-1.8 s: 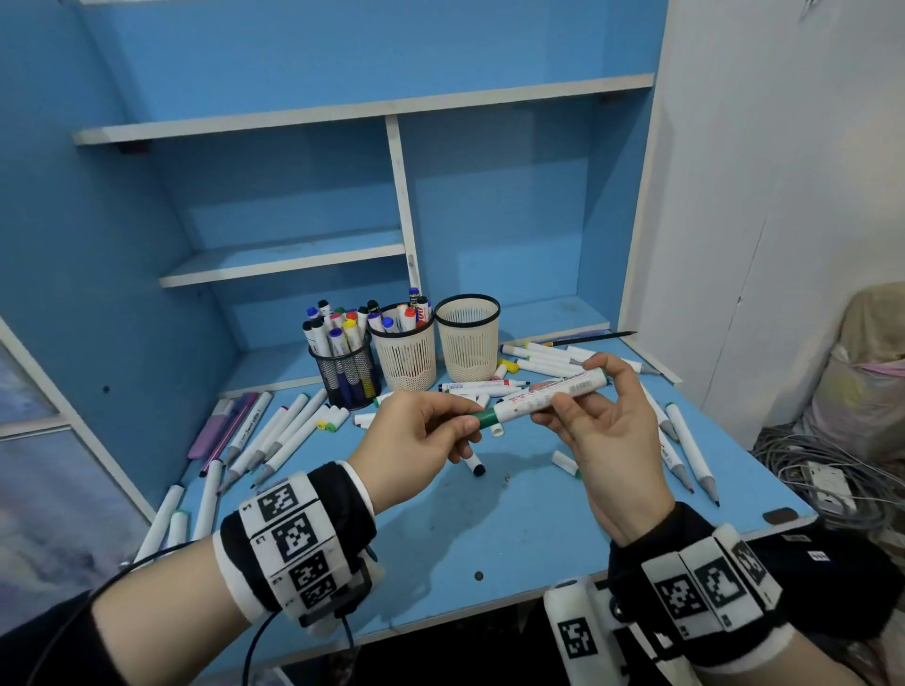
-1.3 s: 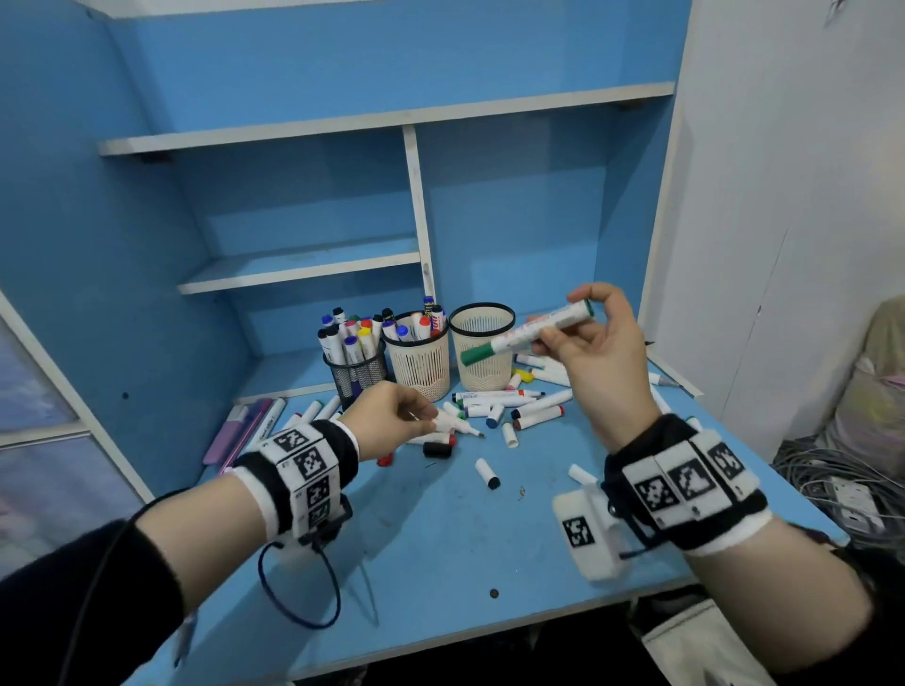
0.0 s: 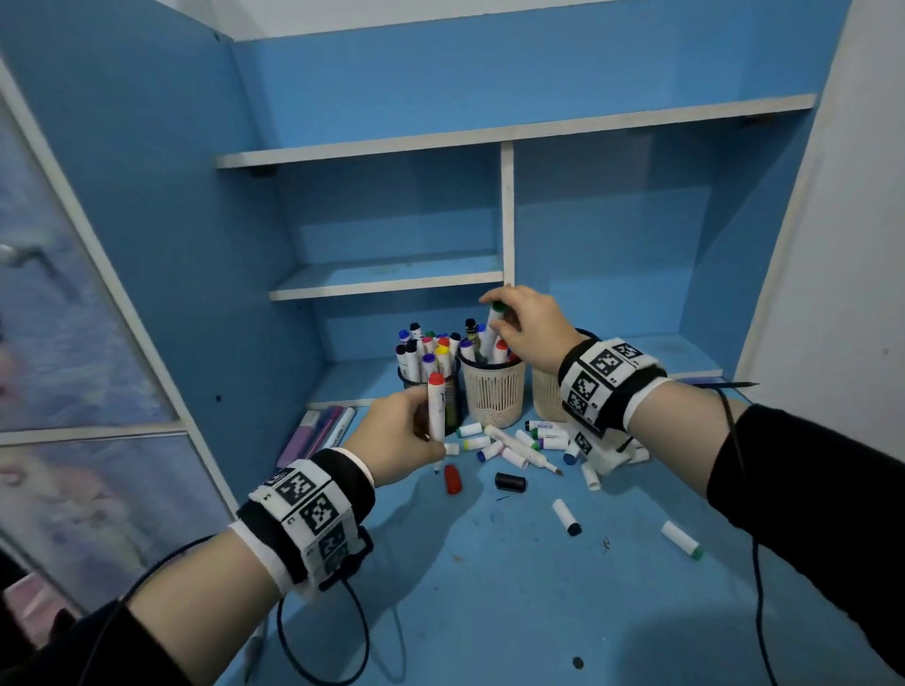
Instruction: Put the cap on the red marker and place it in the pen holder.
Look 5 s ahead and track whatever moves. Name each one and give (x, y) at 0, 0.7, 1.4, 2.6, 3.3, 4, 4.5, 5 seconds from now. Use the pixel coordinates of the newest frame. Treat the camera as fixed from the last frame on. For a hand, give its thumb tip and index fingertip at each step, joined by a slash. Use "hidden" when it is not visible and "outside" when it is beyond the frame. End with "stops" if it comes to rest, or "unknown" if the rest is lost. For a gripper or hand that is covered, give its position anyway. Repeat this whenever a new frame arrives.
white marker with green end: (491, 328) (492, 341) (494, 353) stops
white marker with red end: (436, 406) (383, 403) (354, 412) (503, 463) (524, 498) (512, 488) (458, 382) (462, 325)
red marker cap: (452, 478) (452, 478) (457, 486) (612, 471) (605, 493) (583, 472) (515, 401) (486, 353)
white cap with green end: (682, 539) (682, 539) (682, 539) (682, 539) (682, 539) (682, 539) (682, 539) (670, 512)
left hand: (444, 446)/(440, 422) (378, 401)/(364, 375) (328, 394)/(326, 393) (464, 450)/(458, 440) (526, 500)/(534, 479) (505, 473)/(517, 473) (438, 363)/(430, 346) (453, 307)/(454, 293)
right hand: (497, 318)/(482, 296) (470, 381)/(455, 384) (456, 494)/(458, 488) (615, 482)/(611, 452) (604, 502)/(596, 477) (581, 478)/(574, 461) (602, 461)/(590, 445) (677, 514)/(647, 498)

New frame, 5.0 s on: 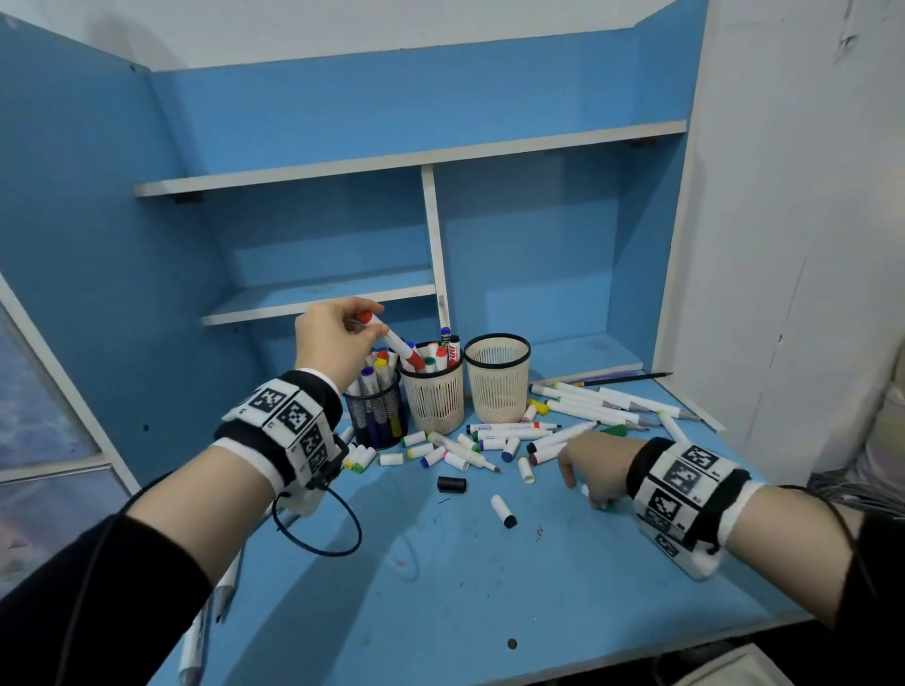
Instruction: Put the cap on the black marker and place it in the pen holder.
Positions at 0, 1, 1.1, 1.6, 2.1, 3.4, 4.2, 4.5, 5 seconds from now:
white marker with red end: (387, 337) (418, 349) (421, 353) (418, 364) stops
white marker with black end: hidden (548, 442) (542, 432) (554, 387) (586, 398) (550, 416) (545, 422) (553, 363) (496, 295)
black marker cap: (451, 484) (451, 484) (451, 484) (451, 484) (474, 487) (471, 450) (477, 445) (486, 391) (460, 328)
white cap with green end: (593, 494) (564, 467) (564, 467) (564, 467) (564, 467) (564, 467) (564, 467) (564, 467) hidden
left hand: (381, 320)/(382, 307) (421, 343)/(424, 323) (427, 353)/(427, 342) (451, 424)/(455, 410) (472, 501)/(475, 482) (484, 462)/(489, 445) (481, 449)/(492, 443) (464, 438)/(464, 437) (442, 454)/(459, 443)
right hand: (599, 496)/(575, 484) (564, 441)/(551, 431) (556, 431)/(542, 427) (545, 393)/(544, 372) (573, 397)/(574, 375) (553, 416)/(576, 384) (539, 426)/(568, 401) (542, 371)/(571, 341) (491, 300)/(491, 274)

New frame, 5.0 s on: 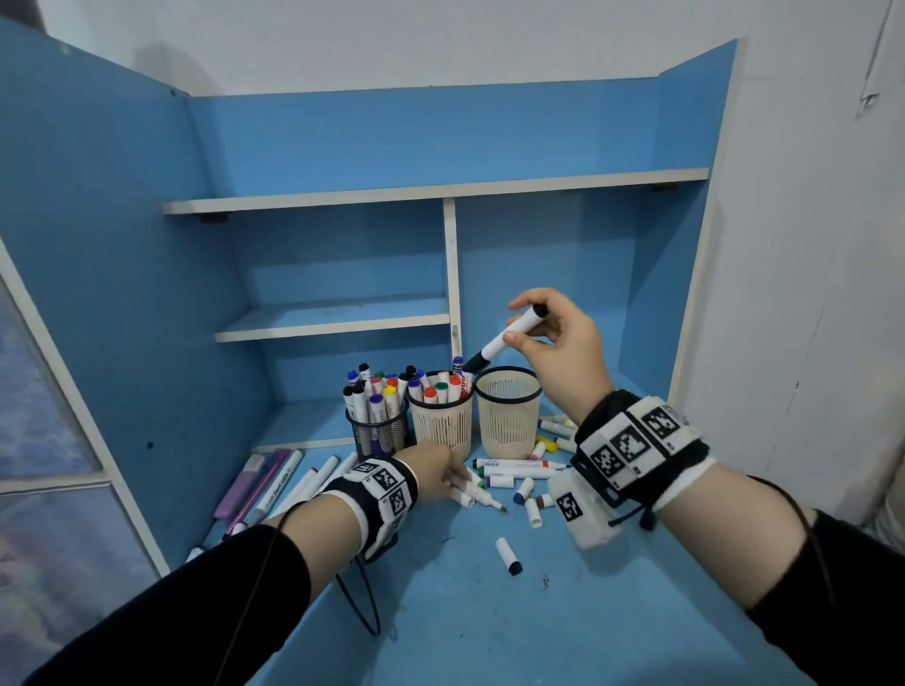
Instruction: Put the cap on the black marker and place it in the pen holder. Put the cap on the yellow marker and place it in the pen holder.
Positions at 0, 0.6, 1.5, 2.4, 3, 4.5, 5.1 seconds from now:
white marker with black end: (513, 332) (472, 366) hidden hidden hidden hidden hidden
black marker cap: (475, 364) (446, 393) hidden hidden hidden hidden hidden
white marker with yellow end: (479, 494) (467, 488) (427, 471) (387, 646) (478, 634) (467, 622) (467, 620)
yellow marker cap: (547, 444) (547, 444) (547, 444) (547, 444) (547, 444) (551, 443) (576, 527)
white cap with red end: hidden hidden hidden hidden (520, 580) (542, 623) (542, 623)
left hand: (447, 489)/(465, 478) (438, 504)/(447, 478) (425, 468)/(421, 455) (366, 622)/(368, 616) (449, 617)/(449, 615) (437, 610)/(440, 604) (434, 614)/(435, 602)
right hand: (508, 337)/(510, 311) (472, 369)/(464, 350) (473, 402)/(456, 376) (511, 525)/(485, 527) (566, 517)/(546, 482) (555, 452)/(547, 448) (579, 534)/(572, 522)

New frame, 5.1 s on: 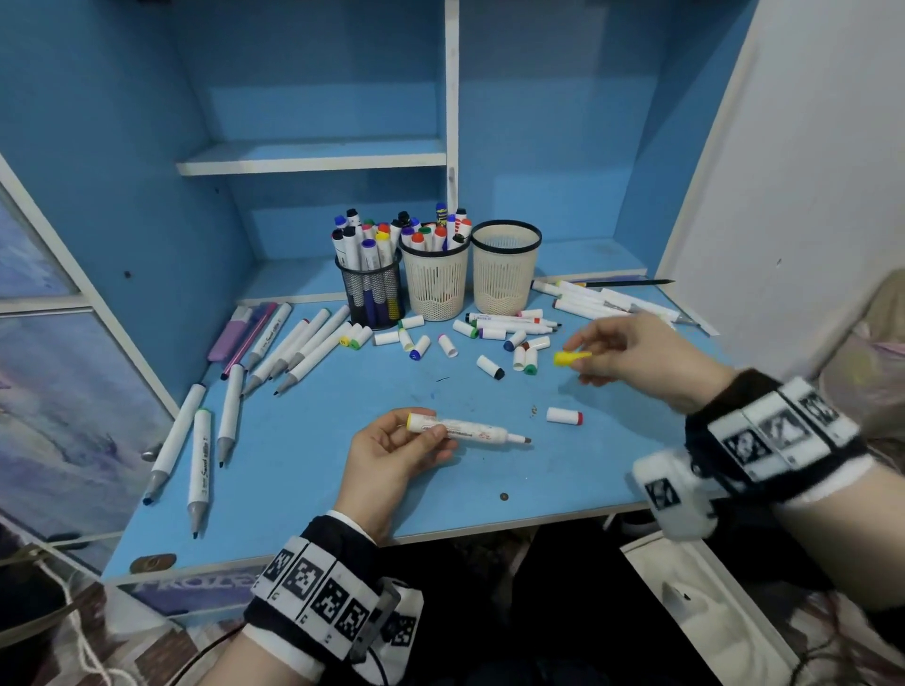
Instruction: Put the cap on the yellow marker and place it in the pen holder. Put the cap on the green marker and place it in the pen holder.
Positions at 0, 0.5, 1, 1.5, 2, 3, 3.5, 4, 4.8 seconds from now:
white marker with yellow end: (468, 430) (462, 428) (458, 427) (472, 451) (440, 423) (384, 194) (416, 215) (419, 238) (417, 241)
yellow marker cap: (571, 358) (557, 414) (533, 431) (539, 436) (506, 434) (406, 232) hidden hidden hidden
white marker with green end: hidden (515, 325) (515, 325) (515, 325) (515, 325) (515, 325) (511, 322) (556, 253) (713, 261)
left hand: (436, 429)/(437, 419) (430, 427)/(430, 415) (434, 429)/(433, 420) (461, 462)/(470, 450) (425, 425)/(418, 404) (378, 174)/(386, 147) (416, 202)/(426, 173) (430, 240)/(427, 218) (556, 325)/(560, 317)
right hand: (573, 364)/(568, 352) (558, 419)/(560, 406) (538, 440)/(534, 424) (534, 443)/(530, 423) (531, 440)/(520, 410) (538, 317)/(514, 314) (531, 330)/(516, 324) (554, 284)/(550, 265) (682, 291)/(687, 266)

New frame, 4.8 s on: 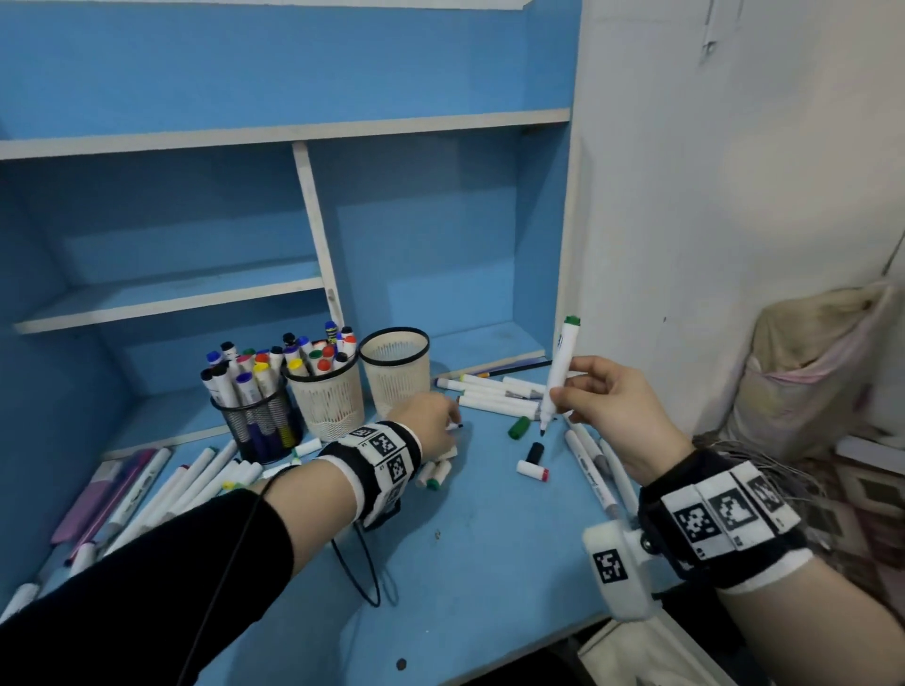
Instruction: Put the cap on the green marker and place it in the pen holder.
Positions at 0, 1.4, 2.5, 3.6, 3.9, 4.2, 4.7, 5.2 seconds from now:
white marker with green end: (559, 372) (553, 426) (401, 500) (435, 381) (433, 313) (402, 299) (354, 290) (329, 305)
green marker cap: (519, 427) (461, 451) (328, 511) (382, 409) (393, 357) (366, 339) (321, 317) (310, 339)
black-tipped marker with red lettering: (412, 434) (412, 434) (412, 434) (412, 434) (412, 434) (414, 429) (387, 410) (293, 403)
left hand: (454, 430)/(459, 419) (472, 464)/(480, 439) (351, 524)/(352, 483) (372, 439)/(376, 425) (366, 433)/(382, 419) (366, 443)/(378, 432) (365, 407)/(368, 390) (279, 397)/(274, 387)
right hand: (552, 392)/(551, 366) (552, 419)/(571, 385) (401, 512)/(452, 453) (436, 379)/(459, 357) (429, 314)/(444, 283) (406, 296)/(412, 271) (367, 298)/(370, 276) (339, 296)/(346, 272)

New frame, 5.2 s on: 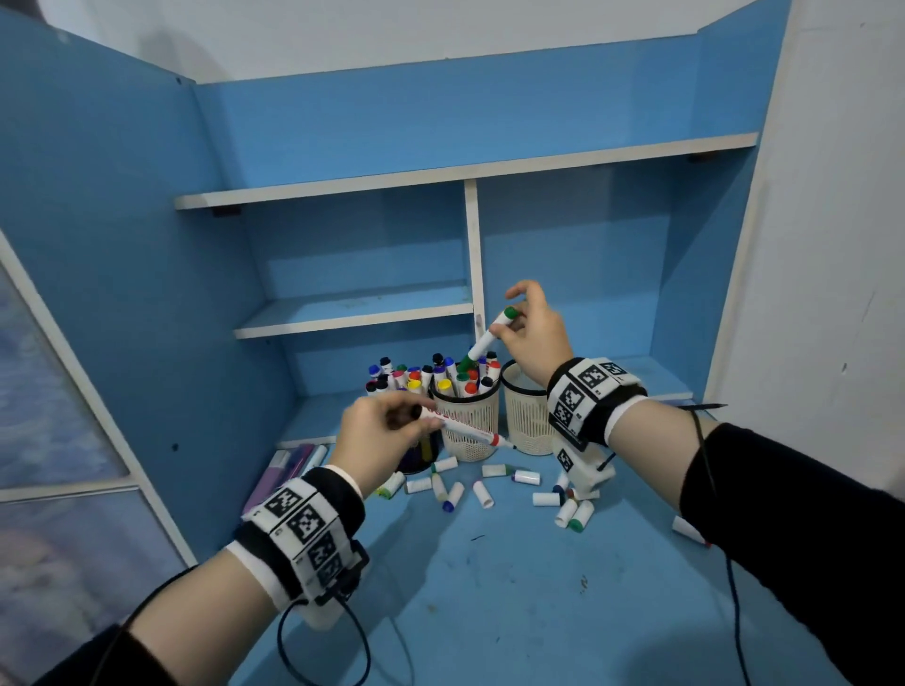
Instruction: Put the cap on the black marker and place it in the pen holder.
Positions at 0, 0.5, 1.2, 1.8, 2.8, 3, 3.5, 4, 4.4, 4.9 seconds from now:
white marker with green end: (492, 334) (455, 368) hidden hidden hidden hidden hidden hidden hidden hidden
black-tipped marker with red lettering: (462, 427) (433, 431) (432, 460) (465, 466) (533, 479) (552, 476) (564, 480) (537, 512) (520, 513) (454, 473)
black marker cap: hidden hidden hidden (693, 515) (670, 453) (651, 453) (643, 486) (618, 494) (603, 480) (502, 504)
left hand: (442, 417)/(439, 407) (409, 421)/(406, 409) (409, 443)/(404, 424) (434, 448)/(431, 428) (472, 455)/(473, 435) (482, 455)/(483, 434) (486, 458)/(488, 436) (519, 510)/(535, 484) (500, 508)/(516, 503) (454, 447)/(448, 415)
right hand: (494, 324)/(502, 301) (455, 366)/(455, 361) (573, 509)/(561, 510) (708, 491)/(681, 513) (675, 470)/(682, 460) (656, 465)/(648, 450) (649, 504)/(640, 475) (614, 510)/(601, 480) (597, 487)/(574, 472) (465, 497)/(455, 483)

